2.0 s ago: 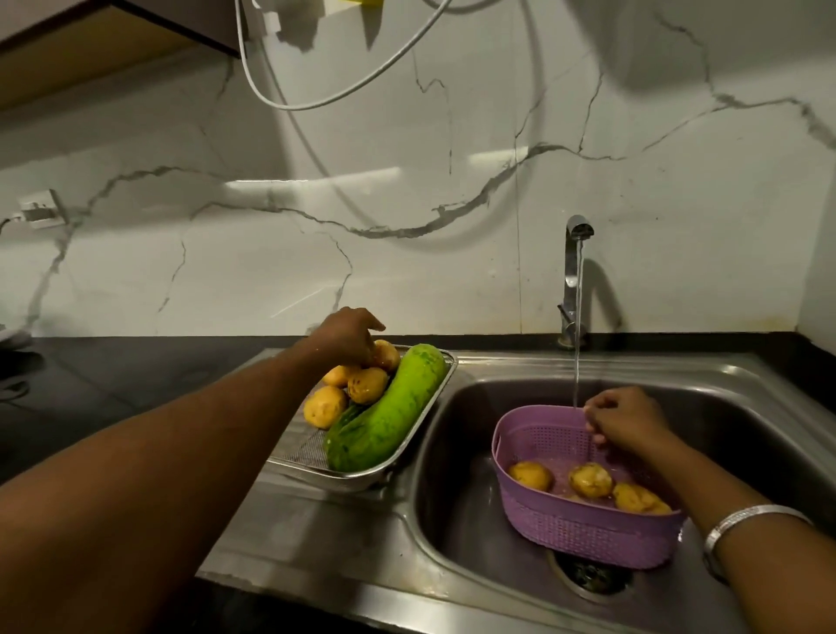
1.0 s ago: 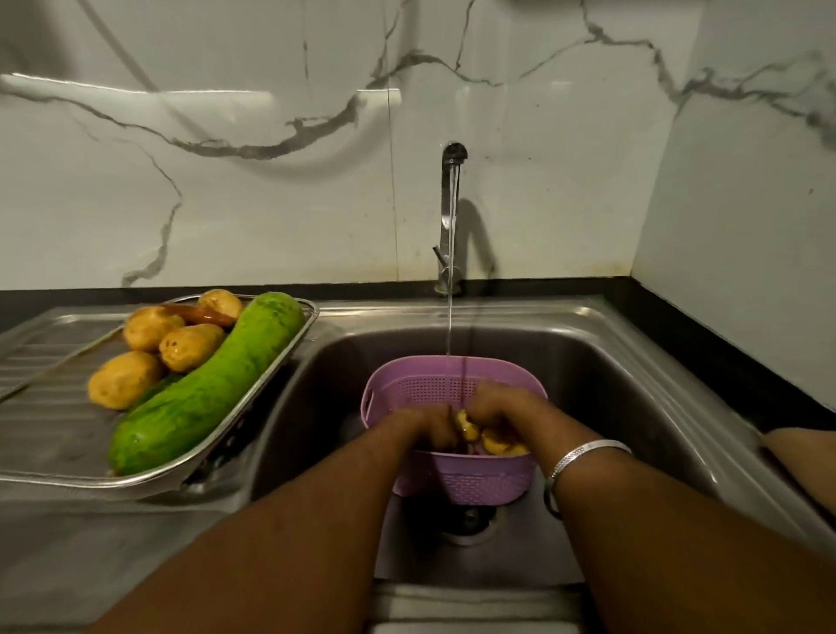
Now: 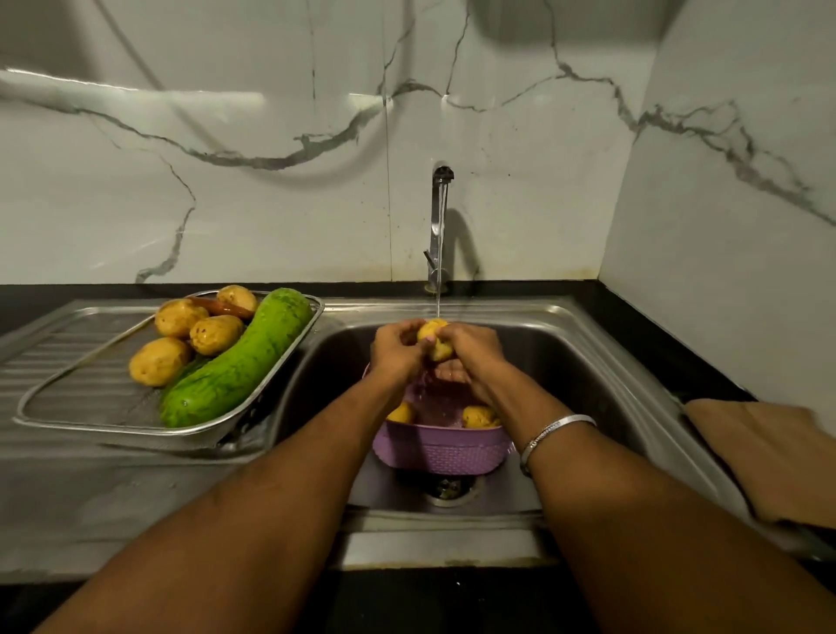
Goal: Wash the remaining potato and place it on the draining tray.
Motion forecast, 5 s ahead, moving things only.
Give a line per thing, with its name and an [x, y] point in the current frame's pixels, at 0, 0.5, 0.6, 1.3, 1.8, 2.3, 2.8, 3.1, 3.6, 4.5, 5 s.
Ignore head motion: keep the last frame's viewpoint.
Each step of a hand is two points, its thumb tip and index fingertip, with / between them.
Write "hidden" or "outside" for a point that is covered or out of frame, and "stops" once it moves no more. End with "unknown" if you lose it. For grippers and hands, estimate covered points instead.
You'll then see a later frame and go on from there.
yellow oval potato: [435, 339] [436, 341] [437, 335] [433, 338] [432, 336] [436, 336] [434, 333] [440, 333] [443, 343] [455, 339] [439, 351]
left hand: [432, 342]/[426, 325] [440, 348]/[429, 323] [441, 344]/[428, 321] [440, 349]/[430, 324] [441, 347]/[432, 321] [446, 348]/[438, 323] [439, 343]/[432, 317] [444, 346]/[436, 318] [439, 330]/[446, 327] [440, 337]/[449, 327] [425, 332]/[432, 335]
right hand: [436, 338]/[433, 337] [438, 329]/[437, 339] [441, 331]/[440, 335] [436, 333]/[438, 332] [438, 325]/[437, 325] [440, 330]/[434, 327] [439, 318]/[437, 323] [442, 317]/[443, 320] [438, 320]/[438, 326] [454, 315]/[453, 326] [432, 338]/[434, 337]

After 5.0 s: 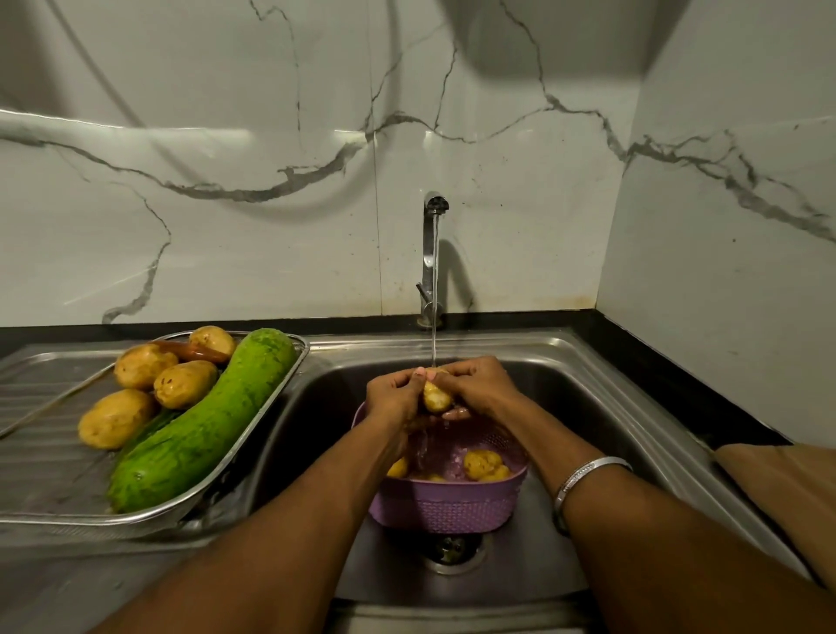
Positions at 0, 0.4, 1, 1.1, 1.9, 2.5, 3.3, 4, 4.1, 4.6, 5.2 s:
yellow oval potato: [438, 393] [427, 388] [450, 388] [443, 389] [424, 366] [440, 365] [440, 360] [444, 354] [434, 358] stops
left hand: [422, 372]/[429, 374] [412, 370]/[419, 377] [441, 364]/[450, 381] [429, 365]/[449, 392] [419, 358]/[428, 359] [439, 363]/[439, 356] [444, 354]/[442, 355] [449, 356]/[446, 334] [440, 348]/[445, 353] [444, 348]/[454, 352] [444, 356]/[449, 348]
right hand: [429, 378]/[431, 376] [435, 391]/[426, 376] [445, 355]/[450, 367] [442, 359]/[445, 367] [426, 359]/[411, 374] [440, 363]/[416, 380] [438, 357]/[415, 367] [440, 346]/[419, 360] [439, 351]/[420, 364] [449, 345]/[426, 356] [440, 351]/[427, 366]

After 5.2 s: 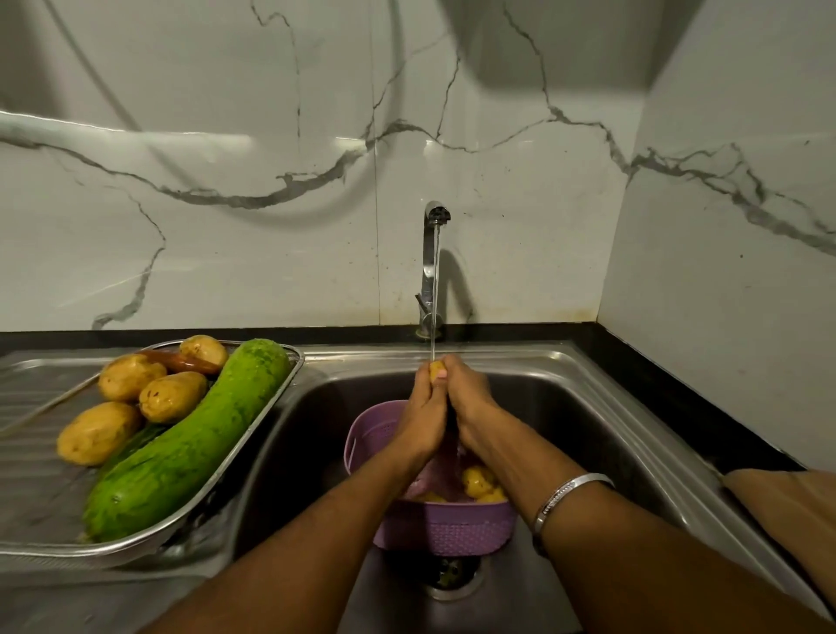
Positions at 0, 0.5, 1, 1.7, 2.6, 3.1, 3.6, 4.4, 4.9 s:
yellow oval potato: [436, 373] [429, 393] [444, 387] [431, 382] [436, 385] [446, 390] [449, 389] [427, 393] [430, 400]
left hand: [443, 370]/[449, 361] [413, 375]/[434, 380] [431, 372]/[447, 365] [408, 367]/[433, 373] [439, 370]/[438, 382] [433, 370]/[441, 372] [435, 371]/[445, 372] [424, 386]/[427, 390] [434, 385]/[419, 388]
right hand: [439, 364]/[426, 379] [427, 374]/[410, 393] [442, 357]/[432, 371] [421, 366]/[425, 367] [445, 363]/[439, 373] [438, 367]/[446, 384] [439, 367]/[448, 388] [429, 393]/[420, 377] [438, 382]/[431, 398]

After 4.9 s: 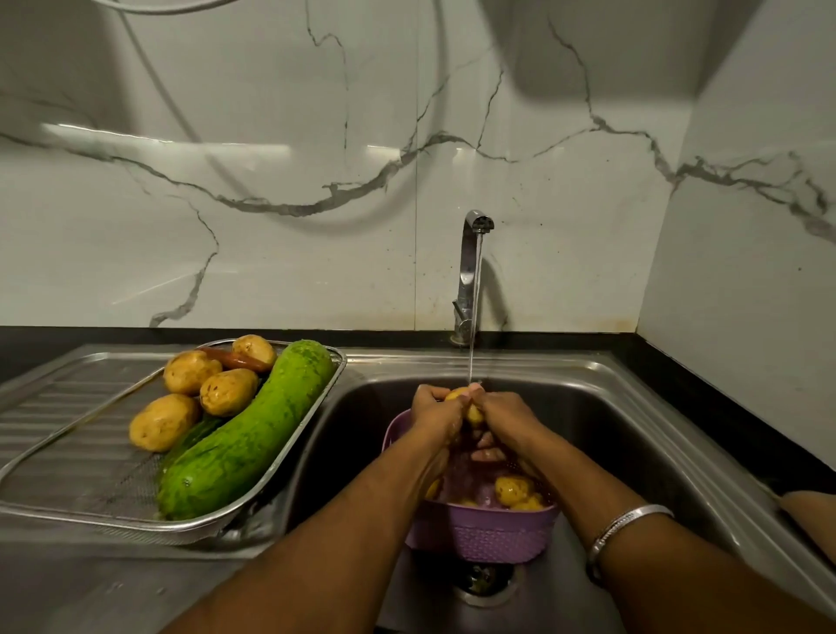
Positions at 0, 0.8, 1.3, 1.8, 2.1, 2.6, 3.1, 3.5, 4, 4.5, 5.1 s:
yellow oval potato: [465, 405] [470, 417] [463, 404] [479, 394] [479, 385] [465, 378] [477, 384] [446, 359] [471, 404] [451, 417] [185, 395]
left hand: [470, 391]/[455, 393] [488, 430]/[475, 406] [487, 418]/[470, 396] [487, 409]/[477, 366] [484, 380]/[479, 382] [450, 360]/[465, 387] [467, 363]/[481, 392] [417, 339]/[448, 367] [456, 382]/[471, 408] [456, 440]/[442, 373] [264, 361]/[251, 342]
right hand: [474, 388]/[466, 404] [474, 404]/[465, 422] [474, 391]/[463, 401] [499, 382]/[484, 415] [499, 369]/[485, 398] [480, 355]/[470, 381] [496, 359]/[482, 391] [455, 343]/[454, 340] [489, 364]/[473, 398] [480, 401]/[474, 439] [459, 498]/[460, 496]

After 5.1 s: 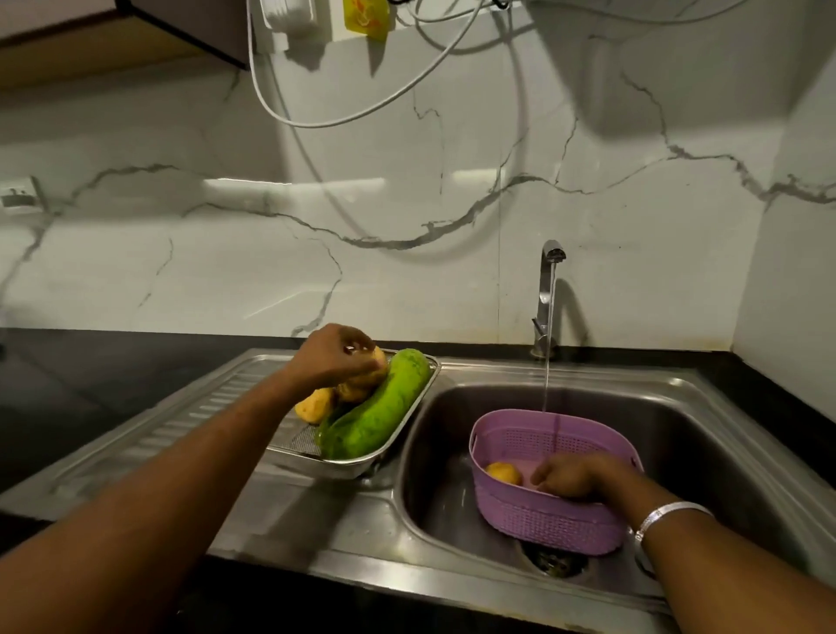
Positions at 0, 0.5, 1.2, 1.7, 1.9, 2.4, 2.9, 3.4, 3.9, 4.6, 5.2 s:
yellow oval potato: [327, 386] [313, 405] [291, 435] stops
small yellow potato: hidden hidden hidden [545, 396] [544, 398] [539, 386] [550, 395] [546, 389] [548, 392] [555, 394] [560, 405]
left hand: [383, 362]/[372, 348] [441, 337]/[418, 338] [543, 397]/[553, 412] [531, 377]/[545, 380] [526, 366]/[545, 392] [525, 369]/[552, 398] [533, 370]/[541, 391] [528, 368]/[543, 395] [529, 370]/[540, 395] [563, 384]/[563, 387] [565, 387]/[567, 398]
right hand: [535, 489]/[537, 490] [521, 501]/[527, 491] [548, 389]/[540, 400] [546, 382]/[535, 381] [550, 374]/[546, 385] [548, 363]/[550, 371] [569, 377]/[562, 398] [564, 365]/[556, 393] [569, 364]/[559, 398] [588, 377]/[586, 400] [575, 377]/[569, 401]

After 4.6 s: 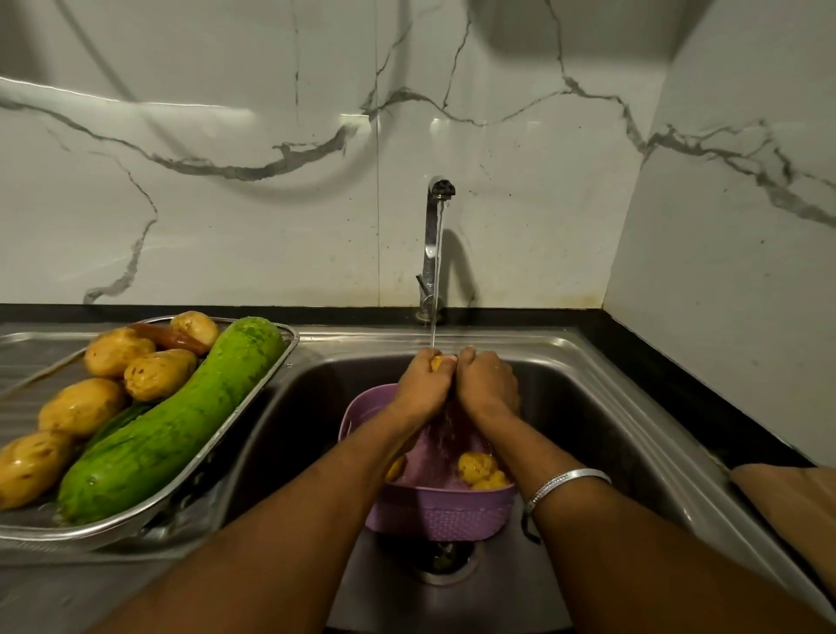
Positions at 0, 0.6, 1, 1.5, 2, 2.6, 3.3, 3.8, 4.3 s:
small yellow potato: [441, 366] [447, 379] [436, 382] [448, 383] [428, 375] [427, 373] [429, 382] [431, 379] [434, 376]
left hand: [451, 355]/[451, 356] [453, 357]/[455, 370] [440, 348]/[431, 364] [452, 364]/[459, 374] [407, 339]/[426, 355] [402, 334]/[414, 352] [410, 349]/[429, 376] [415, 327]/[433, 358] [414, 358]/[426, 380]
right hand: [477, 344]/[475, 369] [464, 345]/[457, 372] [447, 337]/[445, 370] [467, 345]/[460, 374] [435, 341]/[431, 375] [434, 353]/[426, 378] [437, 363]/[430, 393] [428, 355]/[424, 383] [454, 339]/[453, 369]

